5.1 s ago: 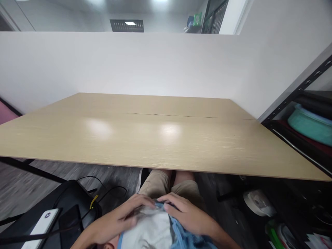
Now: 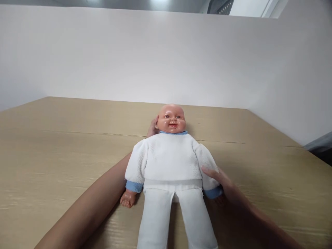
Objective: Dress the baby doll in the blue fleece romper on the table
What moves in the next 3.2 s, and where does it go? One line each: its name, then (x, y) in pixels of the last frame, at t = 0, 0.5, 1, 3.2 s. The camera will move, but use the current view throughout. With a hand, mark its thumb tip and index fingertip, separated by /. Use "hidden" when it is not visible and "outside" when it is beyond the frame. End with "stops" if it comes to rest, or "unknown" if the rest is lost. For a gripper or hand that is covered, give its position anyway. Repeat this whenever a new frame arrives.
baby doll in white clothes: (172, 175) (172, 165) (172, 164) (170, 153)
left hand: (159, 114)/(173, 116) (165, 116)/(175, 120) (166, 117)/(173, 117) outside
right hand: (203, 166)/(196, 160) (202, 171)/(207, 156) (201, 169)/(204, 156) outside

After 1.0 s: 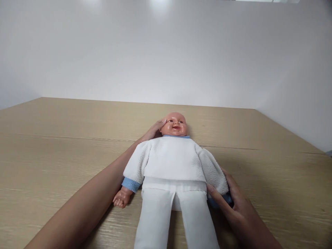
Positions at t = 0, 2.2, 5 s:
left hand: (167, 120)/(174, 119) outside unknown
right hand: (209, 185)/(211, 166) outside unknown

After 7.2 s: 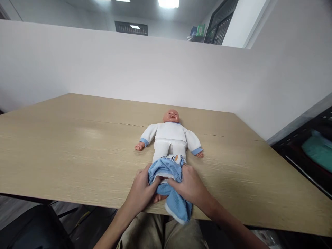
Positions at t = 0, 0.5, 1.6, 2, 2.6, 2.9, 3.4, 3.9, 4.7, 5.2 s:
blue fleece romper: (170, 181) (170, 174) (170, 162) (174, 165) (180, 168) (179, 169) (179, 168) (180, 166) (179, 158) (178, 175)
left hand: (160, 174)/(160, 173) (160, 167)/(159, 165) (157, 157)/(160, 150) (154, 160)/(157, 146) (183, 157)/(187, 152) (176, 166)/(178, 163) (169, 168)/(175, 164) (168, 170)/(174, 166) (179, 158)/(182, 156) (179, 169)/(186, 162)
right hand: (170, 178)/(170, 176) (170, 168)/(174, 171) (171, 167)/(169, 155) (181, 164)/(175, 148) (187, 166)/(185, 168) (190, 151)/(182, 154) (187, 156)/(181, 159) (194, 168)/(186, 169) (189, 153)/(185, 147) (180, 180)/(180, 174)

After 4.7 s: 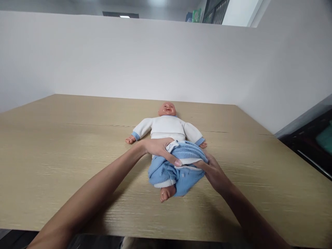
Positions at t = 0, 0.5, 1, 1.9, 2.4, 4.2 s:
blue fleece romper: (177, 166) (177, 187) (180, 190) (177, 169) (174, 168) (165, 158)
left hand: (178, 167)/(182, 162) (178, 180)/(187, 170) (176, 188)/(177, 171) (175, 171)/(176, 162) (170, 181)/(171, 161) (148, 139)/(149, 143)
right hand: (190, 159)/(185, 151) (180, 194)/(180, 185) (193, 199)/(191, 190) (191, 178)/(191, 177) (191, 174)/(189, 160) (181, 139)/(181, 143)

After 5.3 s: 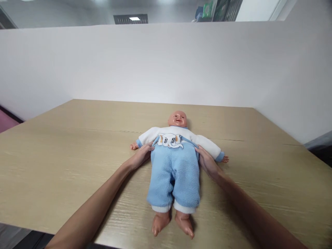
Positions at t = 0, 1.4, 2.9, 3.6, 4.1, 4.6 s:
right hand: (194, 147)/(191, 148) (195, 149)/(190, 151) (195, 149)/(195, 151) (159, 126)/(156, 126) (151, 132)/(144, 127) (156, 136)/(147, 135)

